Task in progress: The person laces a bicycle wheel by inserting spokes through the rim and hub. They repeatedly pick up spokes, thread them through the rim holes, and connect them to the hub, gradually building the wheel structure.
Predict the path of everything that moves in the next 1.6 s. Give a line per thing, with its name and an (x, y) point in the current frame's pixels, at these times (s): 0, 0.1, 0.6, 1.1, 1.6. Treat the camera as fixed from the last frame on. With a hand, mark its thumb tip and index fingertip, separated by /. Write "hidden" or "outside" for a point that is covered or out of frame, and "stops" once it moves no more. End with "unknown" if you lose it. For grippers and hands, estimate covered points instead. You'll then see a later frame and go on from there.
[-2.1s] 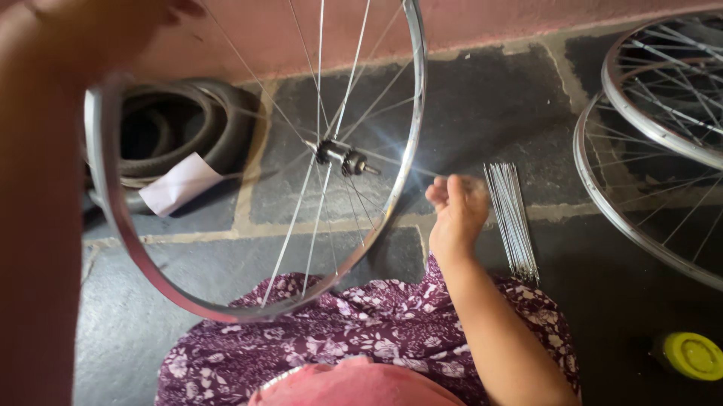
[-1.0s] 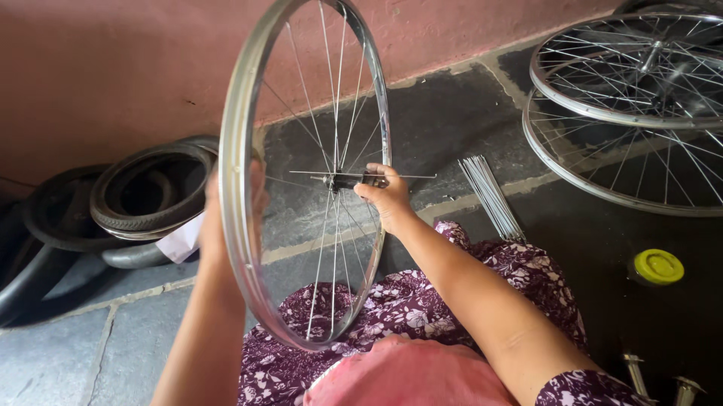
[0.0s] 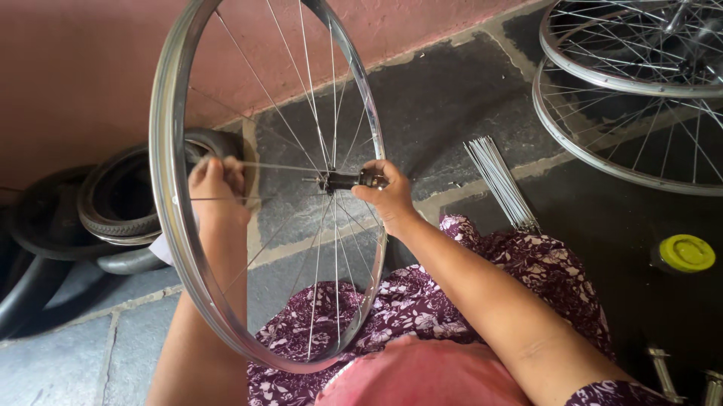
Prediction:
thin steel spoke: (288, 168) (266, 152) (274, 121) (277, 126) hidden
left hand: (214, 158)/(221, 159) (213, 135)/(223, 142) (263, 65)/(224, 70) (225, 81)/(234, 70) (129, 148)/(156, 119)
right hand: (354, 192)/(363, 170) (353, 193)/(360, 171) (348, 194)/(356, 173) (349, 192)/(358, 171) (352, 169)/(352, 167)

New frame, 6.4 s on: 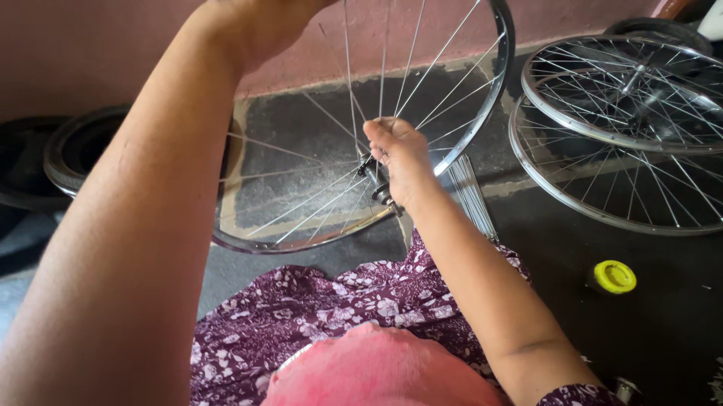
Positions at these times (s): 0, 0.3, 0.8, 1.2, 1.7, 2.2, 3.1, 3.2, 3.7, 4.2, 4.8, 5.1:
partly laced silver bicycle wheel: (356, 130) (353, 128) (357, 134) (347, 134) (336, 136) (323, 151) (276, 155) (275, 151) (276, 134) (277, 137) (322, 138) (337, 148)
thin steel spoke: hidden hidden hidden hidden hidden hidden (257, 180) (253, 180) (260, 150) (260, 152) (313, 173) (337, 183)
small metal spoke nipple: hidden hidden hidden hidden hidden hidden hidden hidden (432, 205) (444, 190) hidden hidden
right hand: (369, 126)/(371, 126) (358, 119)/(365, 126) (365, 112)/(374, 124) (361, 111)/(368, 122) (361, 129)/(356, 132) (359, 144)/(350, 133) (357, 185)/(353, 171) (388, 180)/(387, 164) (429, 204)/(431, 198) (439, 188)/(439, 184) (356, 315)/(353, 304) (379, 320)/(373, 312)

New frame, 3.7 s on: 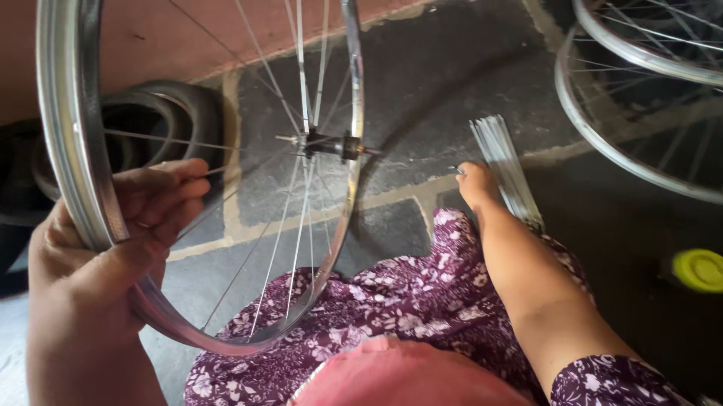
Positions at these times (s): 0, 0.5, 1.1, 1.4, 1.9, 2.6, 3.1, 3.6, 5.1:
partly laced silver bicycle wheel: (249, 141) (252, 142) (310, 137) (333, 144) (333, 145) (326, 155) (315, 169) (319, 169) (323, 157)
thin steel spoke: (232, 166) (234, 166) (307, 181) (338, 187) hidden hidden hidden hidden hidden
small metal spoke nipple: (459, 171) (472, 154) hidden hidden hidden (453, 238) (380, 237) hidden (380, 219)
left hand: (153, 244)/(153, 184) (172, 237)/(189, 169) (368, 217)/(363, 176) (378, 229)/(385, 213) (384, 228)/(392, 220) (378, 210)/(391, 201) (376, 209)/(388, 196) (376, 204)/(388, 190) (370, 221)/(385, 209)
right hand: (454, 171)/(457, 163) (466, 152)/(466, 148) (376, 339)/(372, 329) (404, 345)/(396, 337) (406, 354)/(401, 349) (465, 243)/(462, 225) (388, 237)/(382, 231) (385, 246)/(370, 234) (405, 312)/(425, 277)

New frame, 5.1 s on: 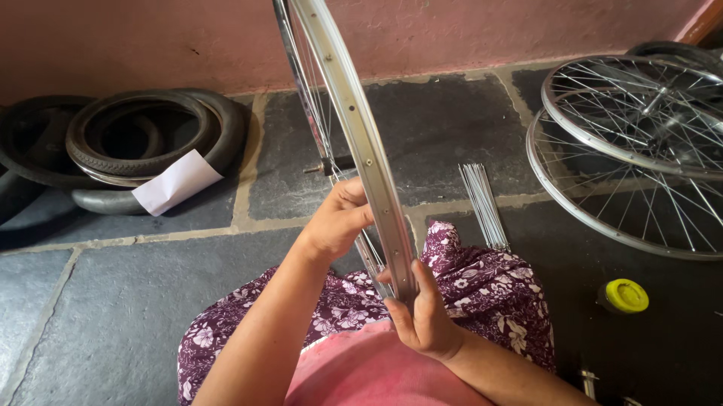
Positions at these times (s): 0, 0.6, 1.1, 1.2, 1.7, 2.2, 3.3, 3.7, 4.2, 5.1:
partly laced silver bicycle wheel: (350, 156) (346, 154) (346, 156) (346, 154) (339, 149) (296, 153) (273, 148) (278, 148) (281, 150) (267, 151)
thin steel spoke: hidden hidden hidden hidden hidden hidden hidden hidden (417, 161) (398, 172)
left hand: (380, 207)/(391, 203) (370, 207)/(381, 210) (365, 204)/(382, 201) (366, 207)/(377, 197) (337, 178)/(357, 177) (269, 234)/(233, 166) (222, 294)/(184, 236) (224, 290)/(191, 230) (182, 255)/(167, 191) (158, 263)/(145, 213)
right hand: (390, 302)/(414, 262) (380, 303)/(406, 264) (375, 302)/(402, 263) (375, 302)/(402, 263) (357, 300)/(387, 254) (308, 338)/(300, 284) (485, 230)/(500, 229) (488, 218)/(497, 219) (476, 173)/(468, 169) (472, 180)/(459, 177)

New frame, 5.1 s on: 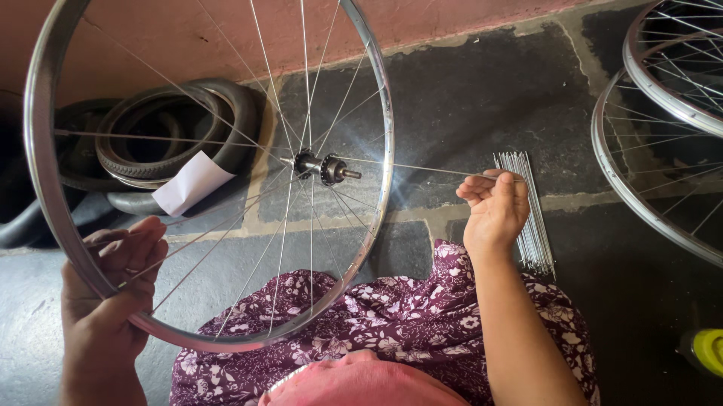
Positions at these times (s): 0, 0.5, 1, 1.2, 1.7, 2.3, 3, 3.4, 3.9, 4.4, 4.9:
partly laced silver bicycle wheel: (254, 158) (255, 159) (279, 160) (284, 160) (320, 154) (328, 150) (310, 153) (315, 153) (308, 154) (310, 153) (317, 152)
thin steel spoke: (416, 168) (409, 169) (395, 164) (393, 161) (321, 161) (322, 158) (294, 158) (294, 155) (292, 156) (246, 130) (263, 122)
left hand: (140, 291)/(119, 242) (142, 291)/(121, 239) (175, 305)/(158, 240) (190, 303)/(169, 241) (175, 302)/(203, 225) (263, 157)/(268, 155) (221, 153)/(227, 153) (224, 148)/(227, 150) (218, 152)/(224, 153) (209, 92)/(176, 120) (232, 80)/(238, 66)
right hand: (509, 176)/(493, 173) (486, 177)/(479, 173) (475, 164)/(473, 154) (485, 158)/(483, 148) (370, 175)/(402, 136) (373, 175)/(427, 137) (361, 178)/(404, 135) (364, 177)/(390, 152) (360, 177)/(378, 162) stops

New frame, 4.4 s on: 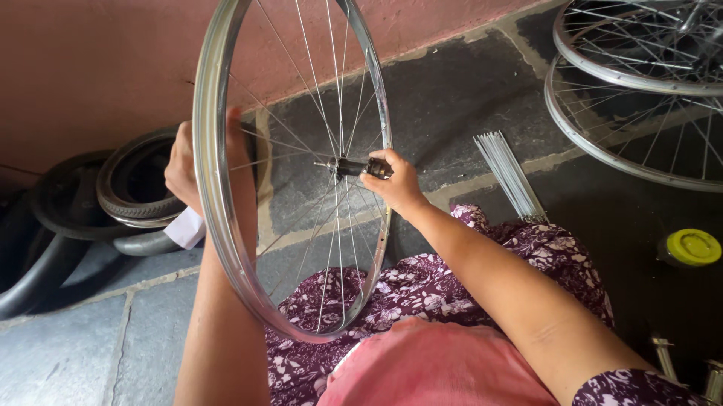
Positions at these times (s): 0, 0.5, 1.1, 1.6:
thin steel spoke: (271, 140) (288, 128) hidden hidden
left hand: (238, 111)/(211, 140) (261, 95)/(263, 85) (235, 204)/(252, 196) (244, 206)/(231, 157)
right hand: (362, 177)/(371, 158) (366, 177)/(374, 158) (371, 164)/(360, 149) (368, 161)/(365, 158)

